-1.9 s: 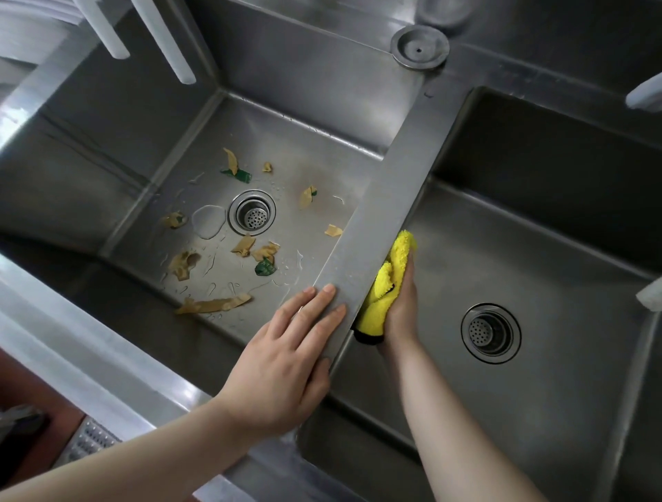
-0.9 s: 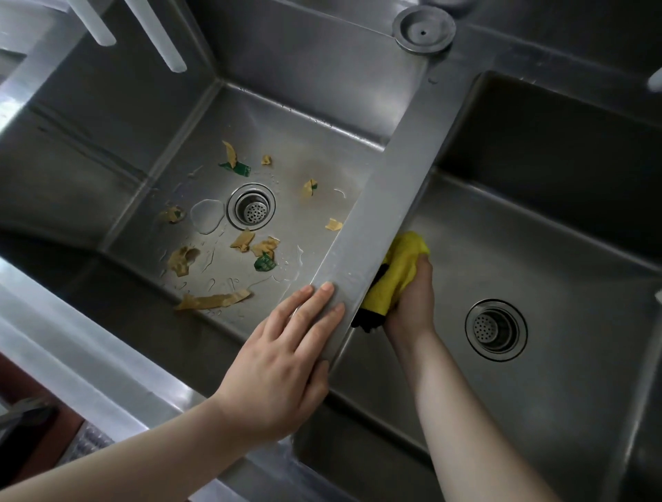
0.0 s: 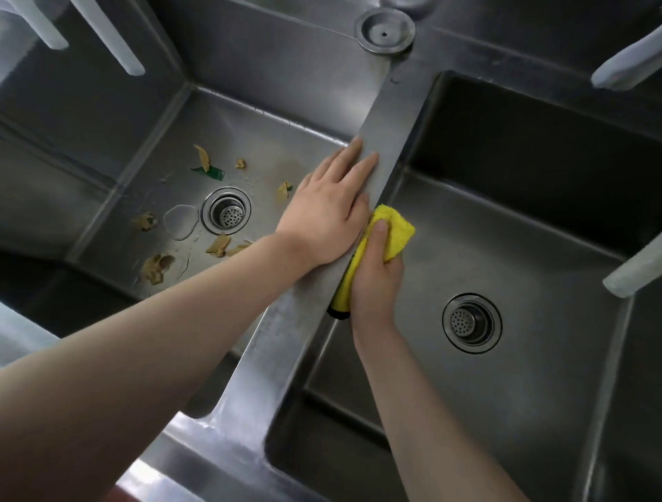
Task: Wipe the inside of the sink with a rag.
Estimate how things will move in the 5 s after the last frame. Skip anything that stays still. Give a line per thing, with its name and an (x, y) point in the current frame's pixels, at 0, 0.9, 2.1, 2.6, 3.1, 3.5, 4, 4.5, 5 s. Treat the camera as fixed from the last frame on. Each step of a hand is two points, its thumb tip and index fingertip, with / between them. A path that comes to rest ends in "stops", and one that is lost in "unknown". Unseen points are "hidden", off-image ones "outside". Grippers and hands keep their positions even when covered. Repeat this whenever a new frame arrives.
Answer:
yellow rag with black trim: (374, 252) (377, 244) (398, 215) (394, 215) (384, 239) (379, 236) (402, 175) (400, 185) (396, 225)
left hand: (365, 194)/(370, 154) (364, 195)/(369, 154) (364, 195)/(370, 157) (364, 195)/(371, 157) (361, 196)/(369, 157) (361, 196)/(371, 154) (360, 198)/(373, 156) (359, 199)/(375, 156) (358, 206)/(374, 155)
right hand: (381, 221)/(366, 223) (378, 226)/(369, 235) (399, 189)/(393, 201) (398, 193)/(387, 204) (391, 211)/(382, 227) (391, 202)/(379, 214) (415, 119)/(408, 139) (418, 150)/(403, 164) (388, 203)/(383, 224)

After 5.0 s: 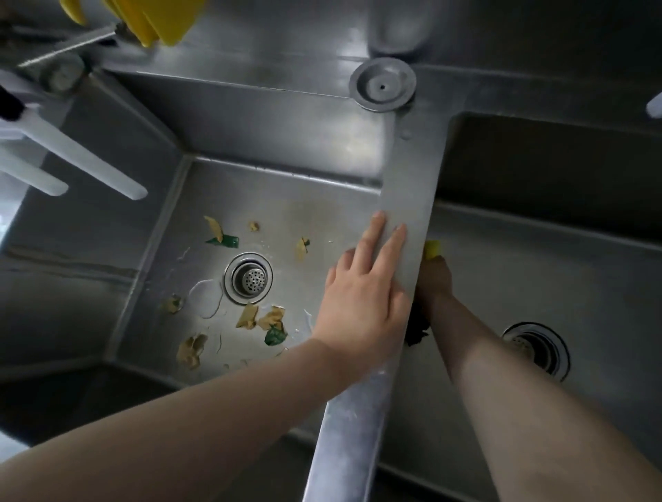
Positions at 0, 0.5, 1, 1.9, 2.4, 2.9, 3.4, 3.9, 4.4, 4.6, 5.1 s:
yellow rag with black trim: (427, 264) (434, 254) (449, 229) (431, 244) (459, 180) (444, 178) (443, 215) (453, 186) (471, 138) (466, 143) (448, 197)
left hand: (396, 288)/(401, 227) (398, 285)/(404, 226) (388, 269)/(397, 229) (430, 206)/(436, 164) (429, 207)/(435, 164) (428, 209)/(434, 166) (428, 210)/(435, 164) (429, 211)/(436, 165) (429, 213)/(435, 166) (429, 212)/(436, 164) (435, 212)/(437, 165)
right hand: (415, 244)/(412, 262) (439, 210)/(423, 224) (456, 192)/(462, 190) (432, 203)/(420, 215) (458, 132)/(456, 140) (446, 161)/(447, 168) (431, 214)/(455, 203) (445, 188)/(454, 175) (449, 155)/(469, 123) (442, 176)/(464, 138) (440, 230)/(437, 188)

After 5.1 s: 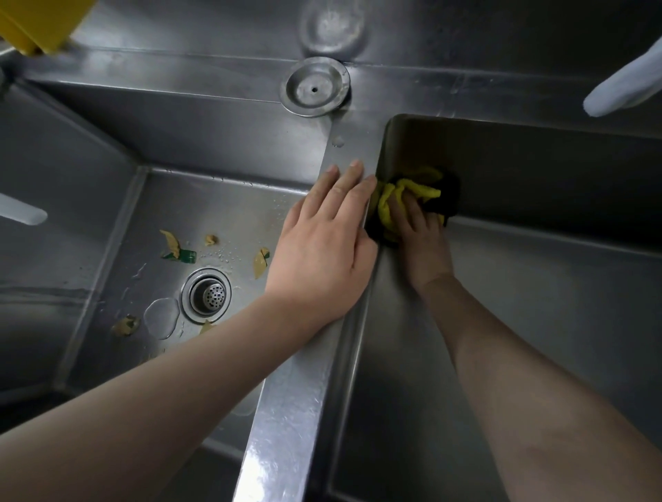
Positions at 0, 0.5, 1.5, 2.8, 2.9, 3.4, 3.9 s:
yellow rag with black trim: (408, 204) (405, 201) (451, 172) (510, 164) (510, 171) (488, 216) (504, 213)
left hand: (363, 228)/(369, 174) (363, 229)/(369, 175) (364, 237)/(368, 177) (365, 239)/(365, 174) (369, 247)/(370, 178) (425, 331)/(426, 278) (431, 413)/(429, 340)
right hand: (402, 239)/(395, 195) (408, 226)/(397, 192) (445, 179)/(417, 167) (530, 171)/(488, 153) (514, 186)/(480, 168) (492, 241)/(479, 233) (501, 235)/(488, 230)

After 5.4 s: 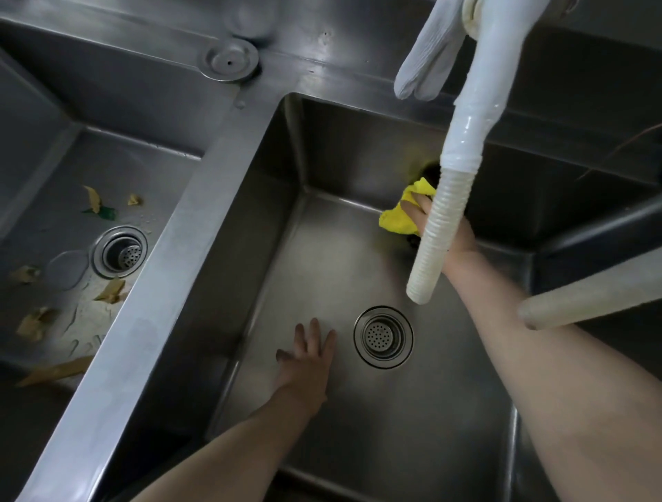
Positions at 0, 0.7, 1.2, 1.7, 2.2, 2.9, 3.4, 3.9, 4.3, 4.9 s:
yellow rag with black trim: (410, 207) (421, 229) (434, 229) (449, 240) (429, 232) (474, 196) (514, 196) (470, 228) (471, 241) (508, 214)
left hand: (323, 393)/(331, 327) (322, 395)/(331, 329) (321, 390)/(332, 328) (326, 395)/(331, 330) (334, 393)/(332, 325) (336, 398)/(327, 324) (334, 394)/(331, 324) stops
right hand: (428, 212)/(417, 190) (423, 252)/(418, 231) (423, 260)/(429, 240) (438, 261)/(427, 243) (436, 249)/(424, 223) (500, 209)/(474, 202) (539, 204)/(514, 190) (483, 243)/(475, 229) (485, 249)/(478, 238) (528, 240)/(531, 208)

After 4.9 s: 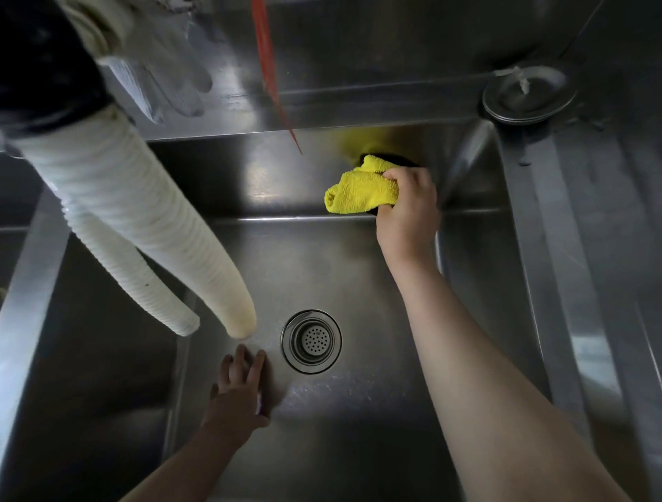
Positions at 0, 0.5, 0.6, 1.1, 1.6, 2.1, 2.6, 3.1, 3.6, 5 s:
yellow rag with black trim: (367, 188) (429, 118) (429, 122) (408, 201) (406, 214) (370, 258) (311, 351) (180, 416) outside outside
left hand: (273, 416)/(256, 345) (274, 416)/(255, 345) (273, 417)/(254, 346) (274, 415)/(257, 346) (273, 415)/(257, 346) (273, 401)/(263, 354) (252, 361)/(284, 381) (79, 485)/(145, 417) outside outside
right hand: (395, 207)/(385, 175) (450, 156)/(459, 117) (444, 160)/(455, 131) (424, 229)/(424, 199) (411, 221)/(411, 203) (379, 269)/(379, 253) (305, 397)/(303, 359) (149, 460)/(147, 435) outside (133, 385)/(133, 388)

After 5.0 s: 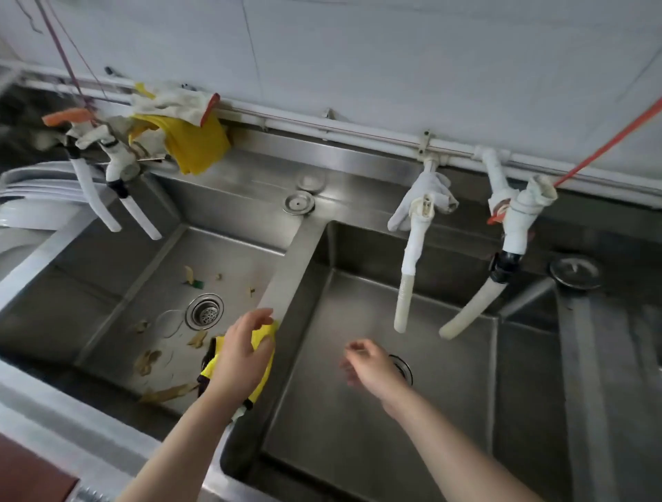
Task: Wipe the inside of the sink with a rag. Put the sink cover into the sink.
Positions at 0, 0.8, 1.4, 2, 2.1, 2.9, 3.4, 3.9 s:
round metal sink cover with pull tie: (575, 272) (575, 272) (573, 271) (574, 276) (575, 276) (439, 354) (392, 375) (391, 378)
left hand: (266, 340)/(275, 314) (433, 365)/(446, 361) (430, 372)/(444, 366) (425, 380)/(446, 373) (424, 381)/(445, 374) (377, 415)/(385, 407) (350, 427)/(363, 413) (337, 426)/(350, 412)
right hand: (345, 351)/(345, 352) (554, 325)/(550, 325) (582, 273)/(583, 268) (587, 276)/(588, 276) (585, 276)/(587, 276) (441, 352)/(442, 350) (396, 373)/(397, 369) (391, 378)/(390, 370)

